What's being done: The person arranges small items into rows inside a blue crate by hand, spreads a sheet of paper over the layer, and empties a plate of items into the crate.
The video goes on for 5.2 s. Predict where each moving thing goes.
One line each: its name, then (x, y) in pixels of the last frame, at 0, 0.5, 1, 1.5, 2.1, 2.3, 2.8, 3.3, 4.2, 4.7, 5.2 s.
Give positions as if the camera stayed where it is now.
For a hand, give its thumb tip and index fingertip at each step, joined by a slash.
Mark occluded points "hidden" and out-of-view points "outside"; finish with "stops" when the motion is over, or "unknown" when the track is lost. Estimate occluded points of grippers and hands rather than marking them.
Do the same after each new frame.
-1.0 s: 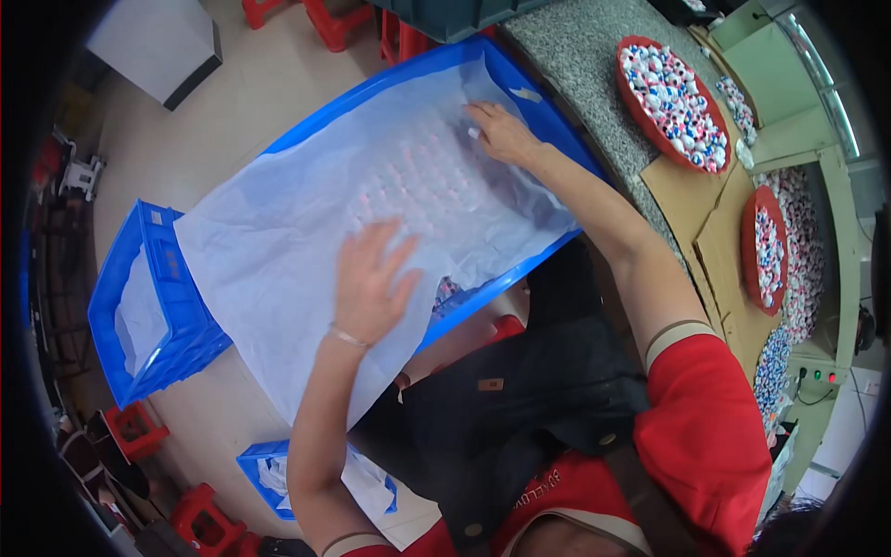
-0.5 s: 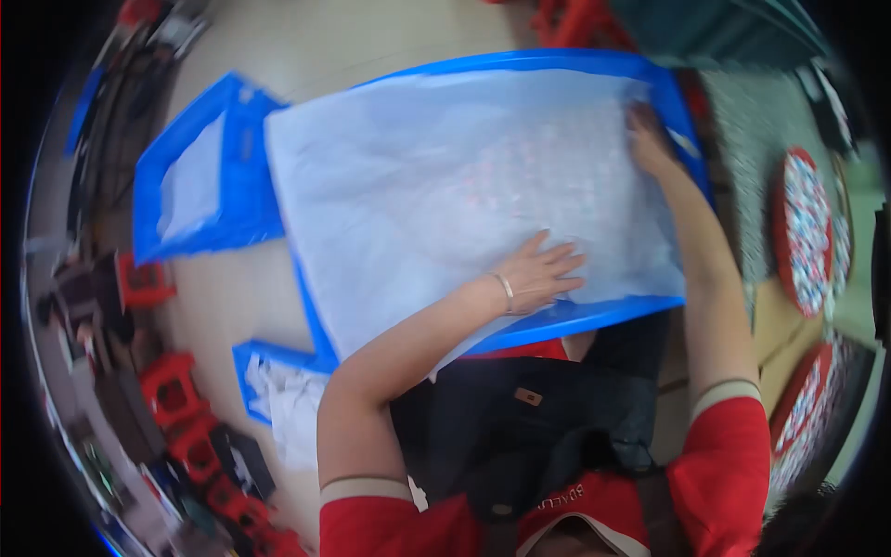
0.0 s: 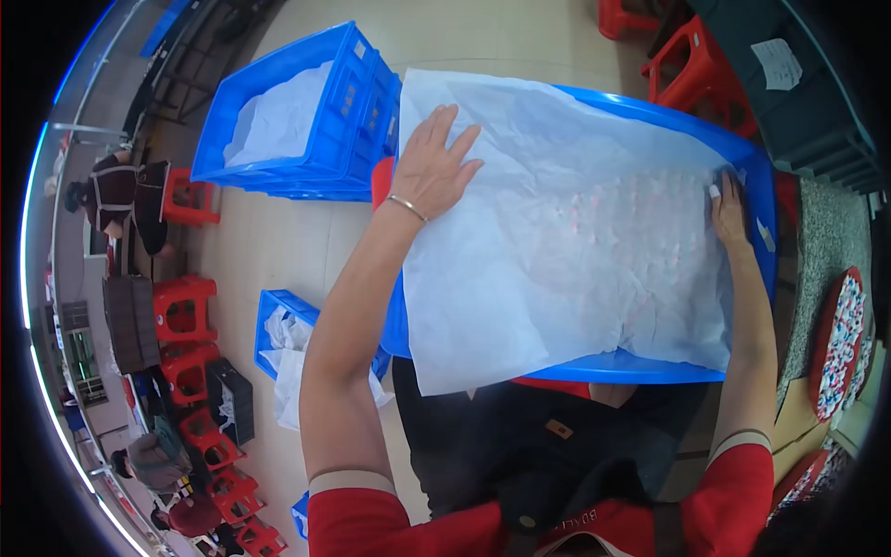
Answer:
white paper sheet: (557, 234) (562, 254) (564, 260) (589, 237) (579, 242) (584, 245) (661, 277) stops
red plastic plate: (840, 344) (840, 344) (840, 344) (840, 344) (840, 344) (840, 344) (840, 344) (837, 334) (741, 273) (731, 232) (766, 258)
pile of small white, pink and blue items: (844, 344) (844, 344) (844, 344) (844, 344) (844, 344) (844, 344) (844, 344) (834, 327) (733, 269) (737, 264) (756, 297)
left hand: (475, 160)/(476, 128) (479, 173)/(478, 140) (448, 346)/(434, 334) (422, 300)/(422, 294) (469, 144)/(464, 123) (468, 150)/(463, 126) (640, 204)/(646, 177) (832, 276)/(818, 268) (737, 203)/(726, 186) (721, 166)/(718, 142) (719, 215)/(768, 194)
right hand: (719, 193)/(724, 171) (715, 202)/(720, 178) (711, 353)/(709, 342) (691, 348)/(700, 337) (703, 189)/(706, 166) (702, 193)/(706, 169) (756, 351)/(784, 330) (831, 407)/(830, 395) (758, 355)/(755, 352) (747, 352)/(740, 353) (745, 343)/(740, 347)

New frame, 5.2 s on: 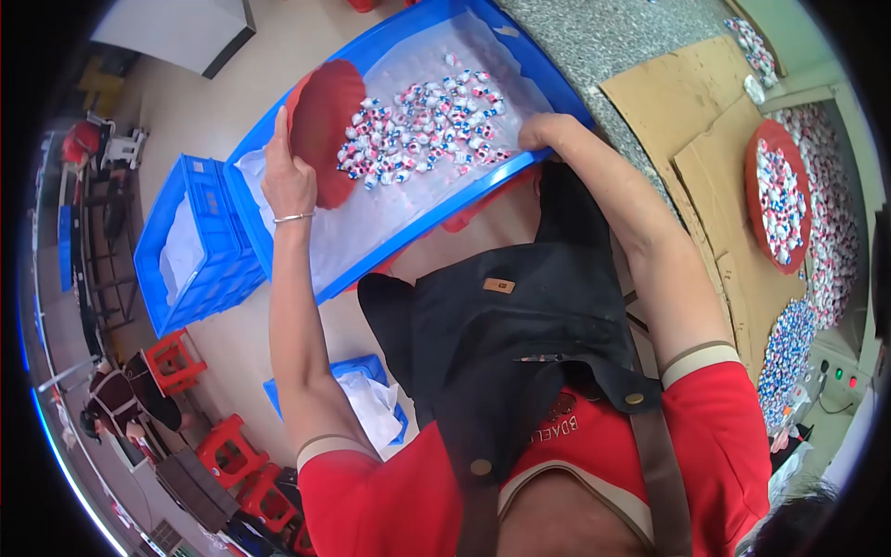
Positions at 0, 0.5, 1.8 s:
red plastic plate: (326, 134) (448, 72) (670, 75)
red plastic plate: (778, 196) (778, 196) (403, 195)
left hand: (290, 158)/(284, 109) (308, 139)/(281, 94) (296, 256)/(322, 216)
right hand: (529, 146)/(537, 151) (781, 288)/(788, 277) (689, 152)/(646, 161)

